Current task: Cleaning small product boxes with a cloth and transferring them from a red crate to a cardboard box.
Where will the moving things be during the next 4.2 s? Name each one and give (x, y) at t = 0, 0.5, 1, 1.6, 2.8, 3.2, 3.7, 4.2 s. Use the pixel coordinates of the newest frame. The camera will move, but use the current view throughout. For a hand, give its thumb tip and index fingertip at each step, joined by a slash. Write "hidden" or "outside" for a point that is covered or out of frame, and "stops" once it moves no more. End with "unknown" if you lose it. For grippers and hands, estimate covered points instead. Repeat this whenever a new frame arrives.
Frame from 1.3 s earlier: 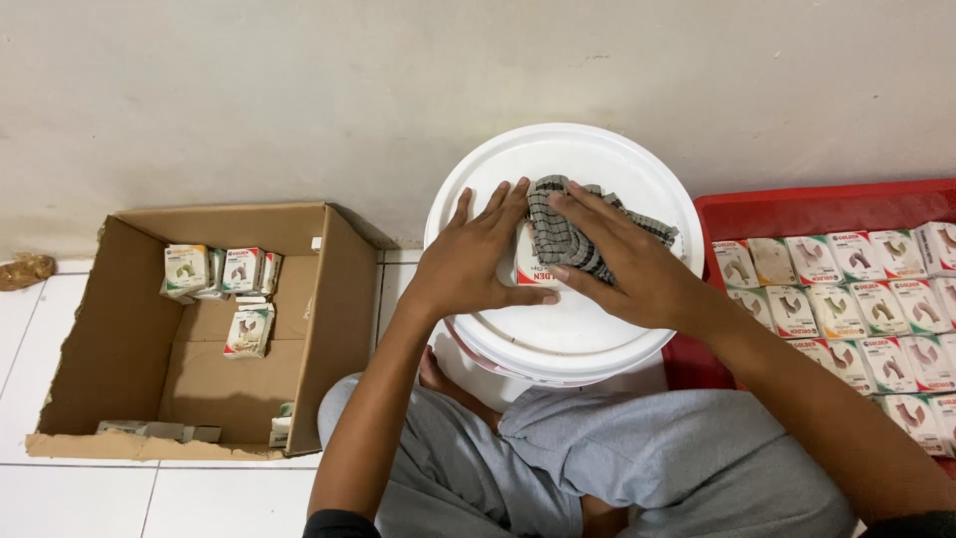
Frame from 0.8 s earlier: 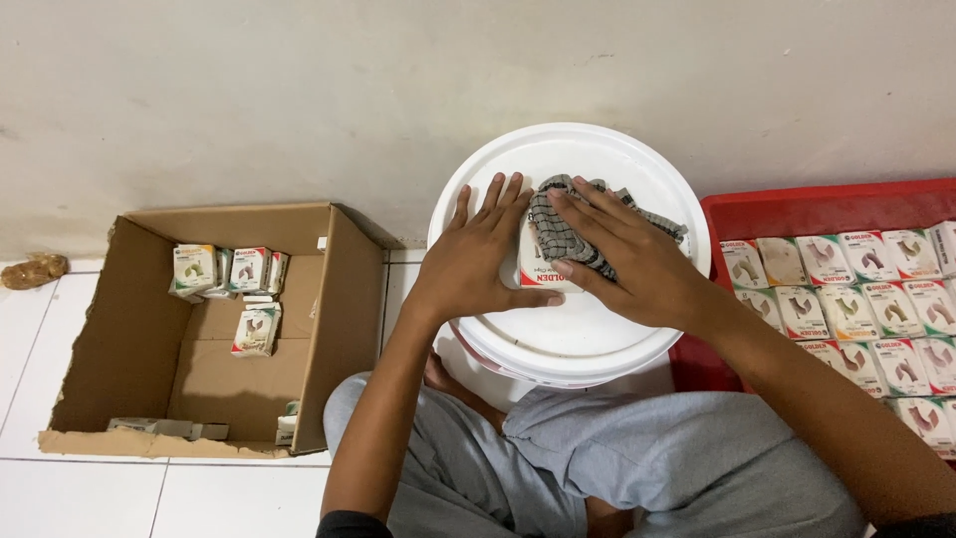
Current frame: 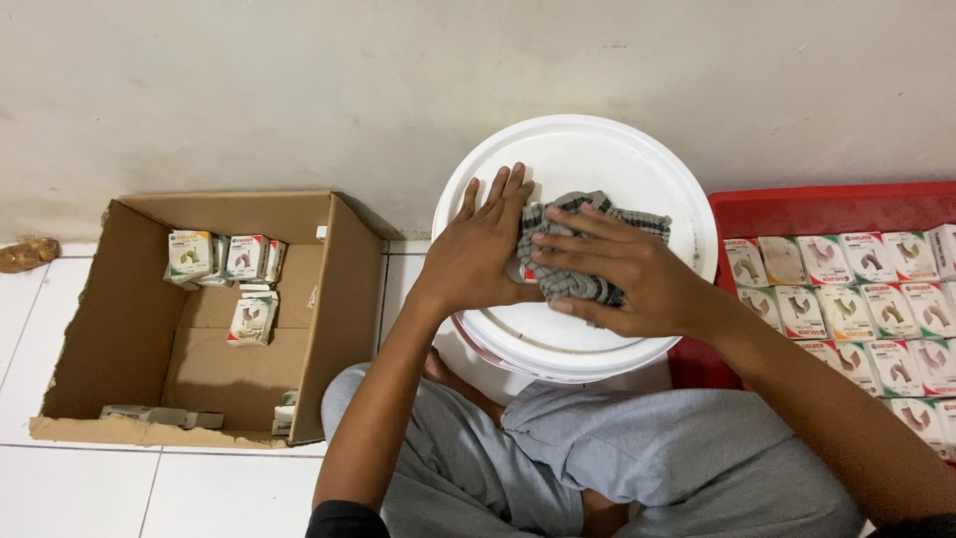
grey checkered cloth: (583, 248) (587, 239) (594, 230) (595, 232) (595, 233) (578, 263) (583, 259) (587, 246)
right hand: (557, 305)/(538, 258) (554, 290)/(536, 238) (562, 271)/(547, 220) (563, 272)/(546, 221) (564, 268)/(548, 219) (553, 342)/(532, 279) (560, 306)/(540, 282) (558, 287)/(538, 255)

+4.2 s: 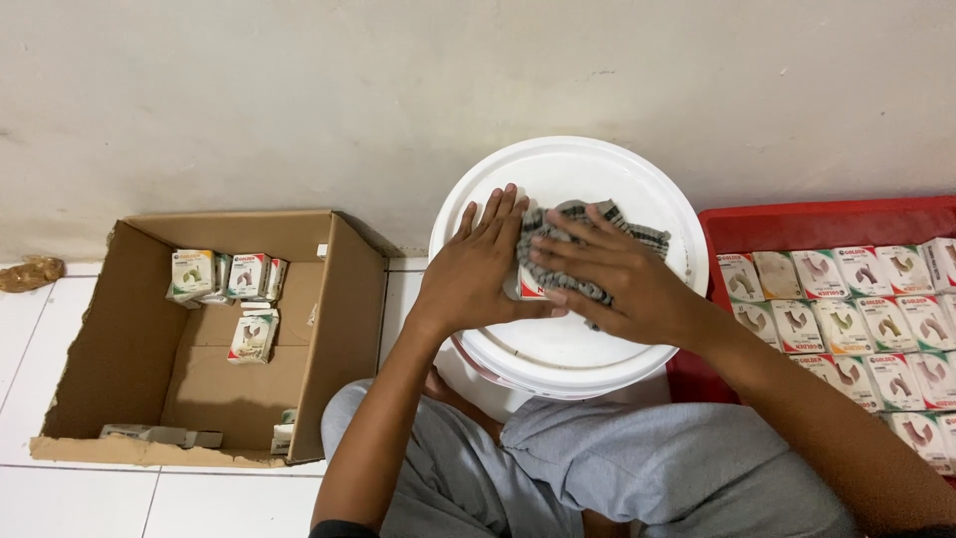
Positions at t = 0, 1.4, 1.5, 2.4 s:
grey checkered cloth: (581, 256) (576, 270) (582, 260) (601, 217)
right hand: (554, 296)/(534, 265) (556, 324)/(530, 288) (555, 299)/(532, 261) (576, 222)/(571, 199)

